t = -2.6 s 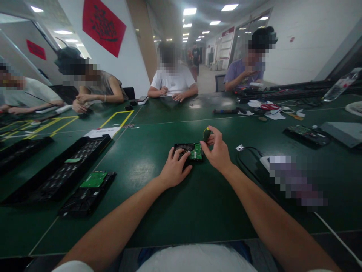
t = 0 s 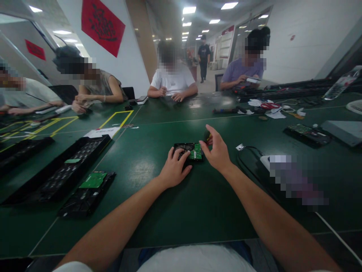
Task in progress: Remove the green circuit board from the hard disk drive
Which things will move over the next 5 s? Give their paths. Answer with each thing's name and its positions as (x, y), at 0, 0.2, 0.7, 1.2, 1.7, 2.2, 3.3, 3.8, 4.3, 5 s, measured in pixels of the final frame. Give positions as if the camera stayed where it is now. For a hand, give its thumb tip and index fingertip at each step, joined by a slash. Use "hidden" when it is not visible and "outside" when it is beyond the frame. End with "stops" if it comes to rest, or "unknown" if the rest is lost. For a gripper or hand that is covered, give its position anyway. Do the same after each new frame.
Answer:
left hand: (191, 166)/(191, 151) (191, 166)/(191, 151) (191, 166)/(191, 151) (190, 166)/(190, 152) (190, 166)/(191, 152) (191, 166)/(192, 152) (175, 149)/(178, 148) (185, 157)/(185, 151) (192, 166)/(190, 154) (192, 166)/(191, 155)

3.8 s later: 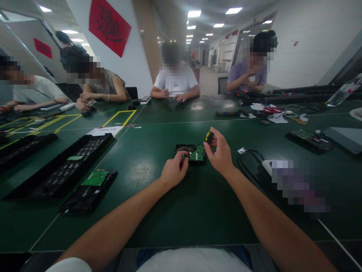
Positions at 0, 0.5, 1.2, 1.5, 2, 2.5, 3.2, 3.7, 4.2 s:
left hand: (187, 158)/(187, 152) (193, 167)/(191, 156) stops

